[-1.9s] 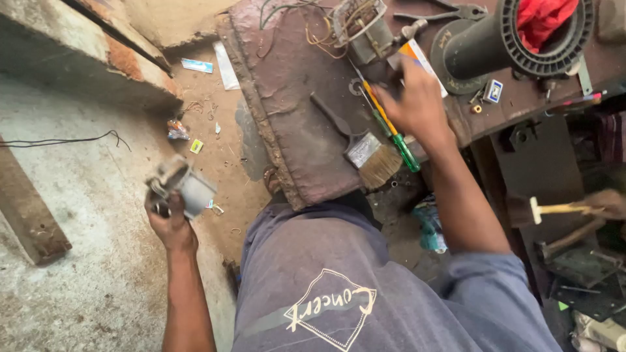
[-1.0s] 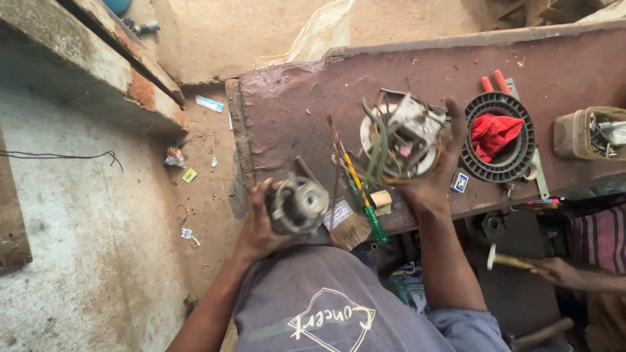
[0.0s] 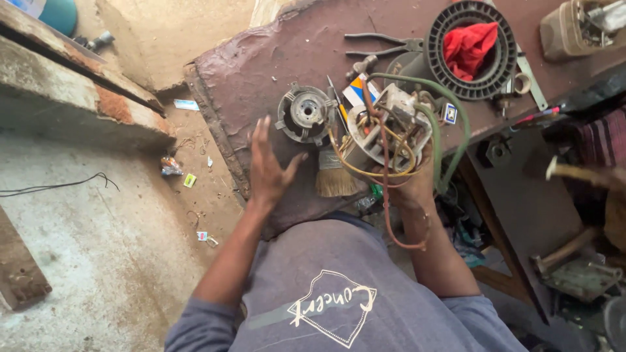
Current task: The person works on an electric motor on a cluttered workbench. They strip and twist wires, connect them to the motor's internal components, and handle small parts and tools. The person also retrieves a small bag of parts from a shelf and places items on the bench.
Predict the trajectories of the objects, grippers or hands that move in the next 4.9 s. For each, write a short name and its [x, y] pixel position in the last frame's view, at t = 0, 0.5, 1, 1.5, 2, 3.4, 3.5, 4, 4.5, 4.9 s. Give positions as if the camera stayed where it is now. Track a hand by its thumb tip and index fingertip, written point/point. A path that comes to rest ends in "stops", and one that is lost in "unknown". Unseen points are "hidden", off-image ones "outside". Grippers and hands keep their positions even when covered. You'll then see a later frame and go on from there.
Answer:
electric motor with coloured lead wires: [389, 130] [381, 158] [354, 188] [301, 182] stops
pair of thin black wires: [57, 186] [57, 186] [57, 186] [57, 186] [57, 186] [20, 175] [28, 175] [81, 258] [156, 268] outside
left hand: [306, 156]/[270, 120] [347, 182]/[357, 164] [292, 197]/[290, 187] [205, 204]/[230, 200] [224, 211]/[233, 202] [16, 160]/[33, 160] [46, 165]/[63, 160] [90, 254]/[115, 242] [103, 292]/[96, 290] outside/[74, 349]
right hand: [373, 170]/[411, 102] [357, 188]/[437, 143] [324, 219]/[392, 172] [287, 196]/[329, 171] [303, 190]/[335, 168] [273, 275]/[268, 265] [260, 278]/[255, 272] [206, 251]/[196, 241] [209, 217]/[203, 220] [187, 304]/[176, 297]

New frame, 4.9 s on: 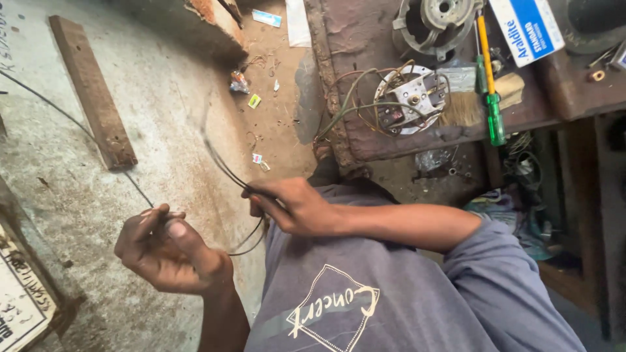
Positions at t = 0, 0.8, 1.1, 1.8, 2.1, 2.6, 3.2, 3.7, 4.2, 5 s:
pair of thin black wires: [201, 240] [253, 175] [222, 128] [231, 124] [234, 123] [239, 122] [238, 121] [237, 117] [237, 116] [231, 126]
left hand: [181, 218]/[163, 208] [353, 187]/[360, 178] [280, 119]/[293, 119] [310, 116]/[308, 118] [313, 119]/[309, 122] [317, 119]/[312, 123] [321, 115]/[312, 122] [320, 113]/[312, 118] stops
right hand: [259, 202]/[250, 193] [371, 176]/[381, 157] [415, 153]/[412, 148] [390, 145]/[390, 146] [390, 142]/[389, 145] [450, 128]/[453, 127] [452, 117]/[451, 116] [457, 120]/[458, 116] [389, 158]/[396, 141] [363, 158]/[366, 139]

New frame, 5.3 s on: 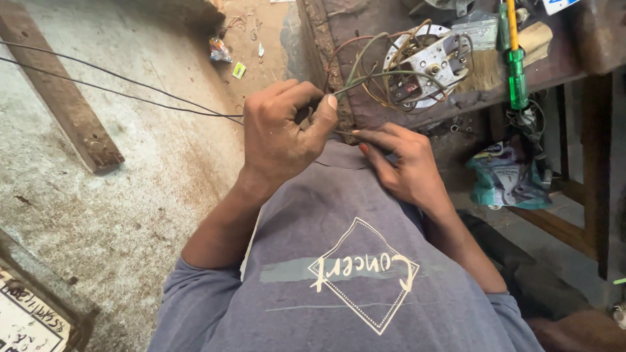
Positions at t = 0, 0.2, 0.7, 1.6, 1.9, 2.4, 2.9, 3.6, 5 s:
pair of thin black wires: [215, 114] [215, 118] [212, 109] [195, 118] [199, 120] [195, 116] [192, 118] [221, 93] [219, 94]
left hand: [331, 97]/[319, 104] [328, 97]/[318, 104] [311, 98]/[305, 105] [273, 82]/[275, 96] [263, 79]/[273, 80] [255, 72]/[265, 72] [256, 74]/[266, 75] [300, 41]/[303, 44] [318, 90]/[316, 89]
right hand: [363, 147]/[357, 130] [357, 147]/[349, 130] [357, 144]/[349, 127] [363, 152]/[356, 132] [364, 162]/[357, 143] [363, 152]/[356, 133] [359, 151]/[350, 137] stops

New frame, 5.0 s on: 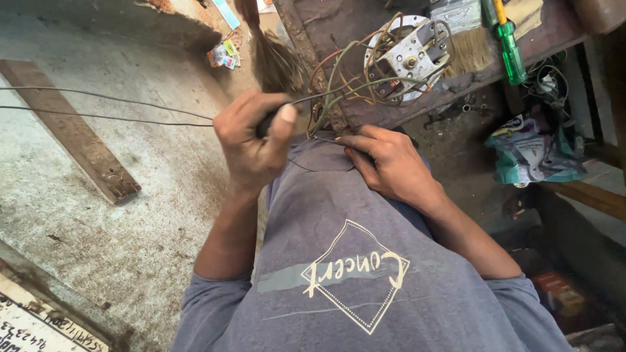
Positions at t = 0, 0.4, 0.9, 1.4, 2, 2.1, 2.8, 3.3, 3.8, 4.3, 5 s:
pair of thin black wires: [203, 121] [201, 126] [196, 127] [192, 136] [196, 126] [195, 130] [191, 175] [210, 192] [218, 184] [201, 180] [210, 188]
left hand: [293, 104]/[293, 103] [364, 79]/[358, 71] [355, 66]/[348, 55] [296, 41]/[295, 34] [322, 24]/[318, 20] [311, 14]/[308, 11] [225, 137]/[230, 125] [239, 163]/[241, 153] [251, 164]/[253, 156] [233, 167]/[233, 157] [254, 167]/[254, 164]
right hand: [348, 154]/[339, 141] [349, 155]/[343, 143] [349, 155]/[339, 139] [349, 154]/[339, 139] [345, 154]/[337, 141] [345, 154]/[337, 140] [350, 172]/[349, 142] [306, 217]/[298, 201] [290, 211]/[285, 196] [327, 204]/[328, 193] [345, 165]/[343, 161]

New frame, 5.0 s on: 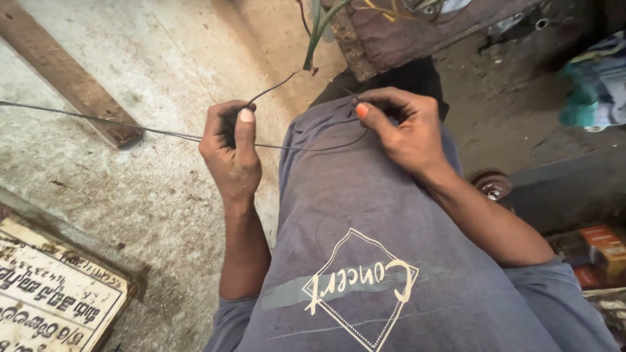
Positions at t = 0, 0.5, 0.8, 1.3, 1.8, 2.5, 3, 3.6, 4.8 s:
electric motor with coloured lead wires: [430, 5] [430, 5] [430, 5] [430, 5] [430, 5] outside outside outside outside
pair of thin black wires: [194, 138] [189, 133] [171, 134] [157, 136] [129, 134] hidden hidden hidden outside
left hand: [244, 111]/[247, 107] [260, 107]/[264, 101] [245, 109]/[250, 99] [225, 88]/[233, 81] [241, 110]/[240, 98] [305, 55]/[326, 58] [245, 71]/[288, 73] [285, 102]/[266, 64] [299, 76]/[300, 59]
right hand: [360, 109]/[357, 103] [364, 101]/[361, 96] [376, 88]/[376, 80] [380, 87]/[384, 75] [284, 150]/[277, 136] [346, 45]/[337, 36] [354, 22]/outside [316, 71]/[331, 22] [312, 37]/[315, 31]

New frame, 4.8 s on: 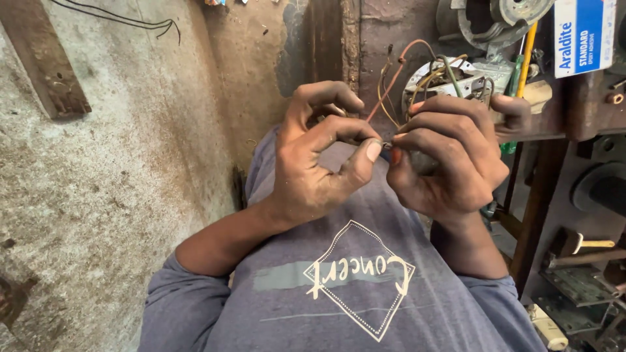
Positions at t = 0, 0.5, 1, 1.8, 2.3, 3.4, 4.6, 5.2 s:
electric motor with coloured lead wires: [445, 86] [446, 86] [445, 85] [451, 94] [444, 93] [440, 94] [452, 96] [449, 104]
left hand: [373, 149]/[370, 137] [367, 137]/[367, 135] [376, 155]/[369, 137] [382, 190]/[379, 177] [384, 174]/[379, 162] [375, 162]/[380, 163] [388, 177]/[392, 135] [391, 175]/[392, 161]
right hand: [395, 132]/[404, 132] [390, 129]/[399, 132] [394, 143]/[409, 137] [399, 186]/[417, 173] [399, 167]/[408, 166] [394, 161]/[403, 161] [414, 157]/[427, 159] [404, 167]/[417, 160]

